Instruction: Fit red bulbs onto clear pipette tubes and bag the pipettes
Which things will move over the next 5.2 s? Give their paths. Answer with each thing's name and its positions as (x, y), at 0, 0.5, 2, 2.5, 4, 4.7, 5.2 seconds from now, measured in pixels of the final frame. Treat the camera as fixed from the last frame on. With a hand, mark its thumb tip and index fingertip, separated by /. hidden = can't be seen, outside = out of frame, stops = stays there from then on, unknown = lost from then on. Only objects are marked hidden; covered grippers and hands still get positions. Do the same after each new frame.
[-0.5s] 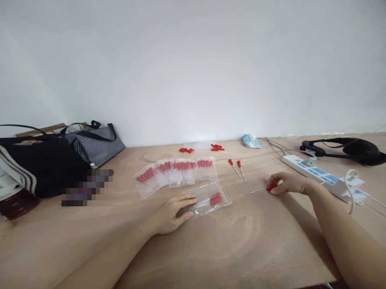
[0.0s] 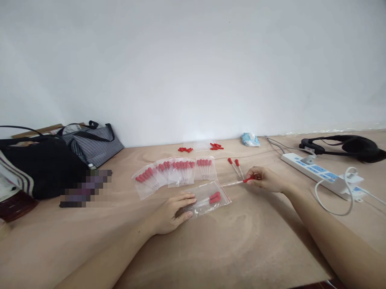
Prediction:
pipette with red bulb: (239, 182) (230, 186) hidden hidden hidden hidden hidden
pipette with red bulb: (233, 166) (233, 166) (233, 166) (233, 166) (233, 166) (232, 178) (219, 185)
right hand: (246, 184)/(248, 183) (235, 187)/(235, 186) (239, 167)/(242, 165) (239, 165)/(244, 154) (232, 164)/(236, 162) (234, 170)/(238, 164) (227, 176)/(229, 176)

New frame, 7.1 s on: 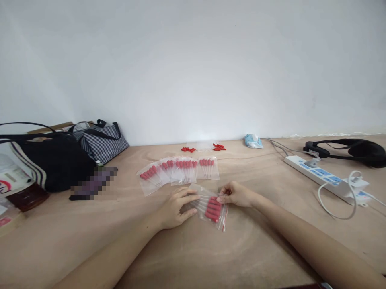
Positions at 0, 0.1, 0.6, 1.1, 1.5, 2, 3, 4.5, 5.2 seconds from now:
clear zip bag of pipettes: (209, 206) (209, 208) (219, 179) (223, 170) (222, 171) (222, 180) (215, 176) (213, 174) (211, 176)
left hand: (196, 211)/(202, 199) (196, 210)/(201, 197) (202, 193)/(206, 185) (213, 177)/(213, 173) (215, 186)/(214, 180) (217, 193)/(219, 193) (203, 187)/(206, 187) (207, 185)/(210, 185) (205, 186)/(207, 188)
right hand: (217, 201)/(222, 201) (217, 203)/(223, 202) (230, 173)/(236, 176) (230, 174)/(235, 173) (230, 175)/(235, 171) (232, 183)/(234, 179) (230, 187)/(227, 187) (210, 185)/(212, 186) (225, 181)/(227, 183)

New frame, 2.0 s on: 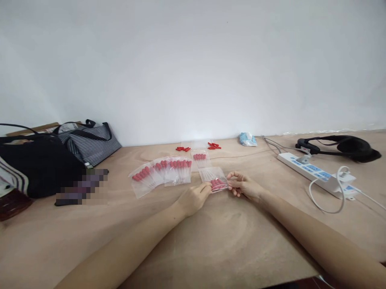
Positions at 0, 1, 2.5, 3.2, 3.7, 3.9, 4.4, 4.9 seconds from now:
clear zip bag of pipettes: (215, 180) (208, 176) (205, 173) (204, 176) (203, 176) (216, 171) (233, 163) (234, 163)
clear zip bag of pipettes: (200, 160) (200, 160) (200, 160) (200, 160) (200, 160) (200, 160) (200, 158) (214, 176)
left hand: (210, 193)/(212, 193) (196, 188)/(200, 187) (200, 185)/(204, 185) (199, 187)/(201, 188) (200, 188)/(202, 187) (199, 179)/(202, 175) (212, 166)/(208, 160) (200, 181)/(207, 182)
right hand: (226, 183)/(228, 178) (224, 186)/(221, 186) (204, 185)/(205, 186) (218, 181)/(221, 182) (219, 184)/(217, 185) (234, 172)/(231, 174) (249, 169)/(244, 171) (236, 178)/(225, 172)

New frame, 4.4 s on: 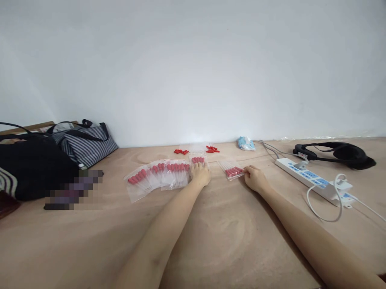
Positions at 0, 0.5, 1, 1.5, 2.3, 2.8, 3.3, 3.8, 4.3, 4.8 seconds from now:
clear zip bag of pipettes: (198, 162) (213, 180) (214, 176) (210, 174) (206, 174) stops
left hand: (210, 170)/(206, 164) (198, 185)/(205, 186) (205, 189)/(210, 178) (207, 186)/(210, 189) (198, 183)/(199, 187) (198, 184)/(199, 187) (196, 184)/(201, 183) (197, 183)/(201, 184) (199, 183)/(201, 183) (200, 182)/(202, 182)
right hand: (248, 174)/(243, 176) (235, 183)/(224, 177) (219, 188)/(212, 184) (220, 183)/(218, 183) (221, 182)/(214, 180) (220, 180)/(220, 185) (222, 182)/(221, 184) (219, 182)/(219, 185) (215, 183)/(214, 184) (214, 181)/(213, 183)

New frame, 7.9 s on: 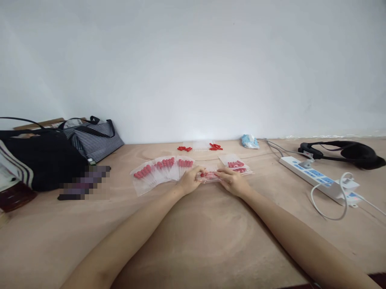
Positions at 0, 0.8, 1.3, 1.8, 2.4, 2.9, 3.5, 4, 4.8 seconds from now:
clear zip bag of pipettes: (207, 173) (208, 171) (207, 171) (208, 170) (206, 170) (206, 169) (214, 165) (214, 165) (211, 165)
left hand: (202, 178)/(204, 177) (199, 181)/(201, 182) (198, 178)/(200, 180) (199, 179)/(202, 180) (209, 179)/(211, 180) (204, 177)/(204, 179) (184, 165)/(182, 162) (188, 163)/(184, 158) (194, 169)/(190, 167)
right hand: (220, 179)/(213, 175) (222, 178)/(222, 181) (224, 179)/(219, 179) (220, 178)/(218, 178) (213, 180)/(211, 179) (217, 177)/(215, 178) (226, 171)/(226, 173) (223, 174)/(222, 174) (202, 167)/(202, 166)

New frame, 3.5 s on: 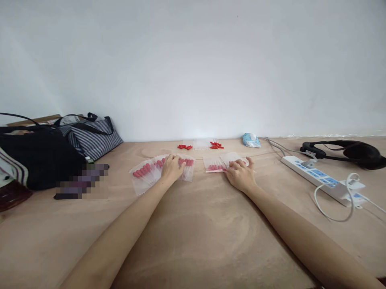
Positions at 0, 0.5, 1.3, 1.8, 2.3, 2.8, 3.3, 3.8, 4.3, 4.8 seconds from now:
clear zip bag of pipettes: (185, 169) (184, 167) (193, 163) (193, 169) stops
left hand: (185, 163)/(183, 161) (189, 161)/(184, 156) (194, 169)/(190, 166) (185, 182)/(187, 181) (183, 179)/(184, 182) (185, 180)/(187, 180) (190, 179)/(192, 178) (193, 180)/(195, 181) (188, 177)/(191, 178) (189, 178)/(192, 178)
right hand: (227, 170)/(227, 173) (224, 173)/(224, 174) (203, 166)/(202, 165) (207, 178)/(206, 180) (209, 176)/(208, 180) (205, 177)/(204, 179) (201, 178)/(201, 179) (197, 179)/(196, 180) stops

